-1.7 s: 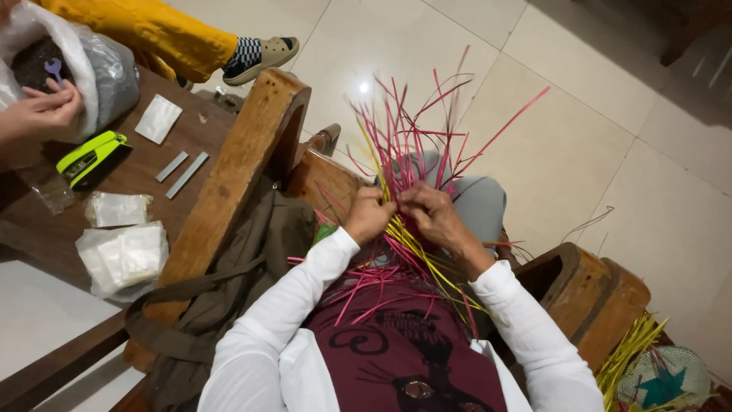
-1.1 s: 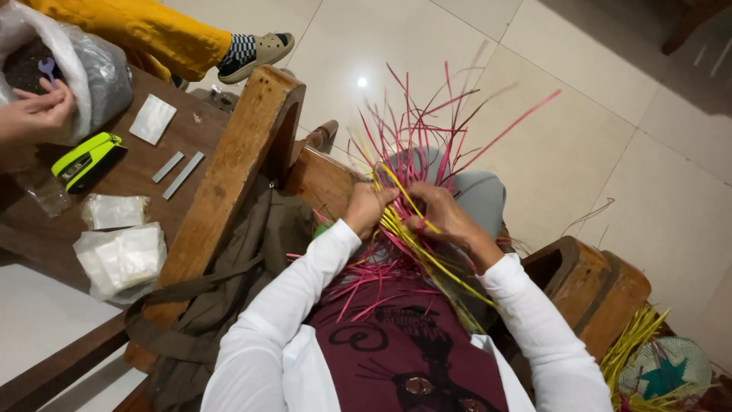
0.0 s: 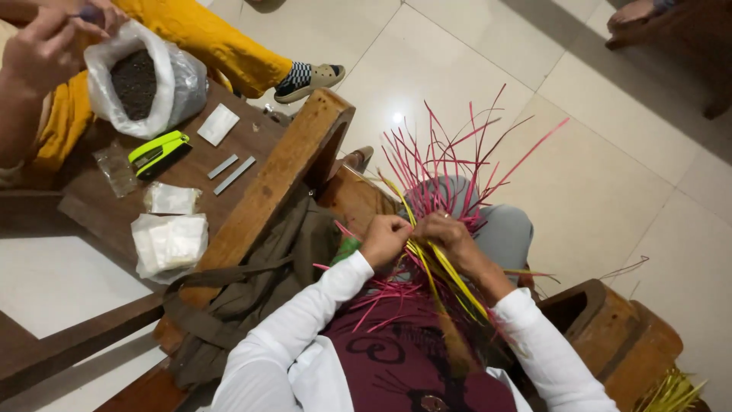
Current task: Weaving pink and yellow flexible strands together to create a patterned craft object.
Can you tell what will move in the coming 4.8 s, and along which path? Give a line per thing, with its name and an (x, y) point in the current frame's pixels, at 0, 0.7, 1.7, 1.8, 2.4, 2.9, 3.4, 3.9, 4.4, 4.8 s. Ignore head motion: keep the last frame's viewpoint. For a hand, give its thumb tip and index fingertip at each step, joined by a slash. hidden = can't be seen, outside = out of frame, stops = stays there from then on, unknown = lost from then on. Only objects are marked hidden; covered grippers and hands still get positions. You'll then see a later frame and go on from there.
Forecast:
pink and yellow woven piece: (423, 238) (427, 233) (431, 242) (436, 240) (438, 243) (442, 241) (435, 237) (433, 236) (431, 232) (436, 241)
left hand: (409, 229)/(412, 230) (411, 225)/(416, 227) (415, 228)/(414, 235) (419, 232)/(418, 237) (434, 225)/(426, 229) (434, 221)/(429, 225) (409, 189)/(412, 198) (413, 228)/(419, 220) (410, 212)/(413, 220) (416, 227)/(417, 225)
right hand: (416, 236)/(416, 238) (420, 235)/(414, 228) (431, 236)/(425, 228) (433, 231)/(428, 224) (430, 265)/(450, 244) (428, 268)/(426, 256) (425, 254)/(432, 258) (434, 236)/(438, 210) (435, 231)/(445, 227) (451, 214)/(446, 214)

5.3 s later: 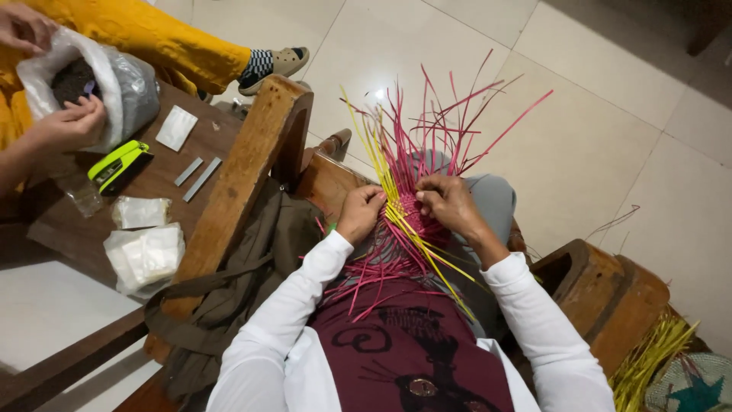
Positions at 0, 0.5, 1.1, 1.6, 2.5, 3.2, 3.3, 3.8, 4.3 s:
left hand: (383, 192)/(390, 194) (382, 194)/(388, 192) (389, 203)/(393, 204) (393, 202)/(395, 204) (404, 205)/(404, 209) (413, 204)/(399, 206) (414, 202)/(398, 205) (355, 145)/(347, 146) (409, 227)/(423, 232)
right hand: (421, 193)/(415, 189) (420, 195)/(412, 192) (423, 200)/(411, 200) (420, 199)/(405, 197) (424, 211)/(407, 208) (407, 247)/(403, 252) (405, 245)/(401, 250) (409, 247)/(403, 252) (437, 225)/(417, 218)

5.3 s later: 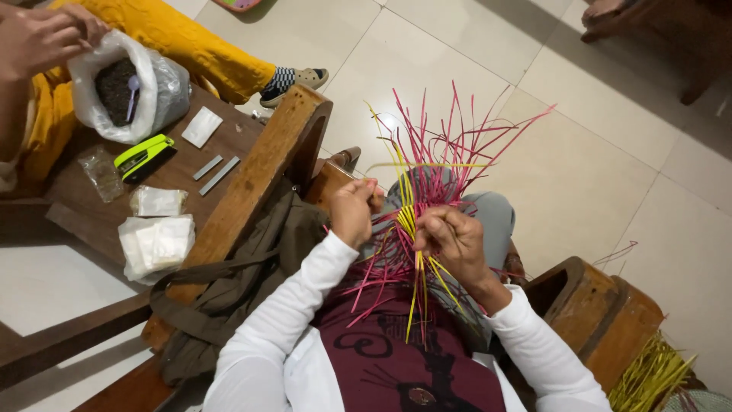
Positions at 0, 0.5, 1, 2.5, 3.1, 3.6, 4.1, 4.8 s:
single yellow strand: (395, 166) (415, 199) (393, 198) (448, 209) (441, 210) (447, 211) (437, 221) (450, 256)
left hand: (372, 183)/(376, 180) (354, 200)/(360, 194) (323, 185)/(329, 177) (416, 206)/(413, 196) (417, 207)/(408, 206) (419, 206)/(415, 210) (412, 205)/(412, 208) (407, 203)/(406, 206)
right hand: (427, 215)/(418, 216) (463, 170)/(450, 171) (473, 168)/(461, 173) (421, 216)/(418, 223) (414, 221)/(414, 220) (424, 204)/(422, 197) (430, 217)/(433, 215) (398, 246)/(403, 244)

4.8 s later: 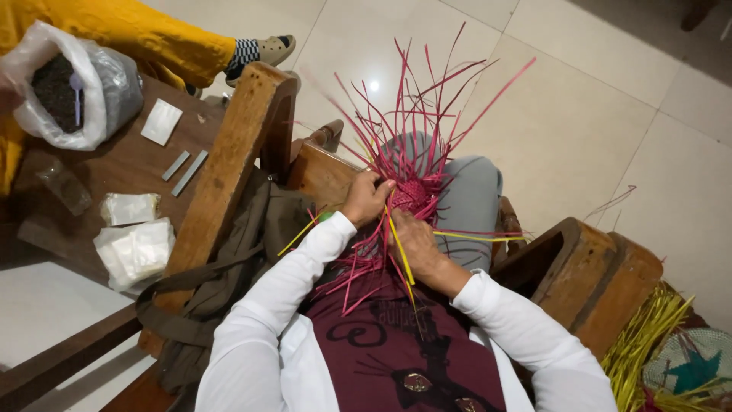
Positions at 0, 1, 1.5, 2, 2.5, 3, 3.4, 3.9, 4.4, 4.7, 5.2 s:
left hand: (390, 184)/(390, 187) (394, 183)/(388, 183) (398, 188)/(391, 193) (395, 188)/(385, 193) (391, 188)/(380, 194) (397, 183)/(387, 184) (384, 171)/(382, 166) (387, 171)/(393, 167) (396, 171)/(395, 171) stops
right hand: (386, 230)/(390, 227) (397, 205)/(393, 198) (404, 216)/(404, 214) (493, 169)/(500, 171) (393, 199)/(392, 194) (400, 200)/(398, 192) stops

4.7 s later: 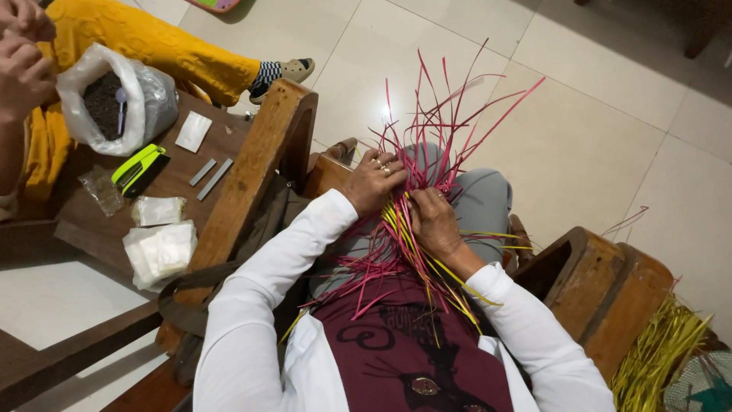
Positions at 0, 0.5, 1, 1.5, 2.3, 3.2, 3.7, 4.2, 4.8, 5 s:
left hand: (407, 177)/(404, 175) (403, 174)/(404, 172) (407, 180)/(407, 177) (402, 175)/(400, 173) (399, 173)/(398, 167) (409, 187)/(407, 183) (410, 185)/(407, 184) (350, 124)/(348, 113) (392, 169)/(393, 168) (404, 169)/(410, 164)

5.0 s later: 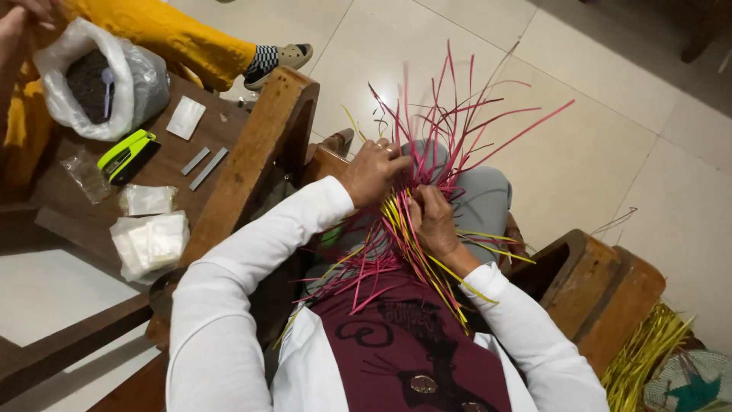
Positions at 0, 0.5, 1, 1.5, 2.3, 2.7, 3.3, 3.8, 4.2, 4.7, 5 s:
left hand: (404, 170)/(410, 164) (411, 167)/(413, 165) (408, 170)/(404, 172) (412, 174)/(408, 172) (398, 189)/(397, 185) (386, 185)/(386, 181) (369, 206)/(370, 207) (407, 192)/(401, 193) (403, 198)/(402, 195) stops

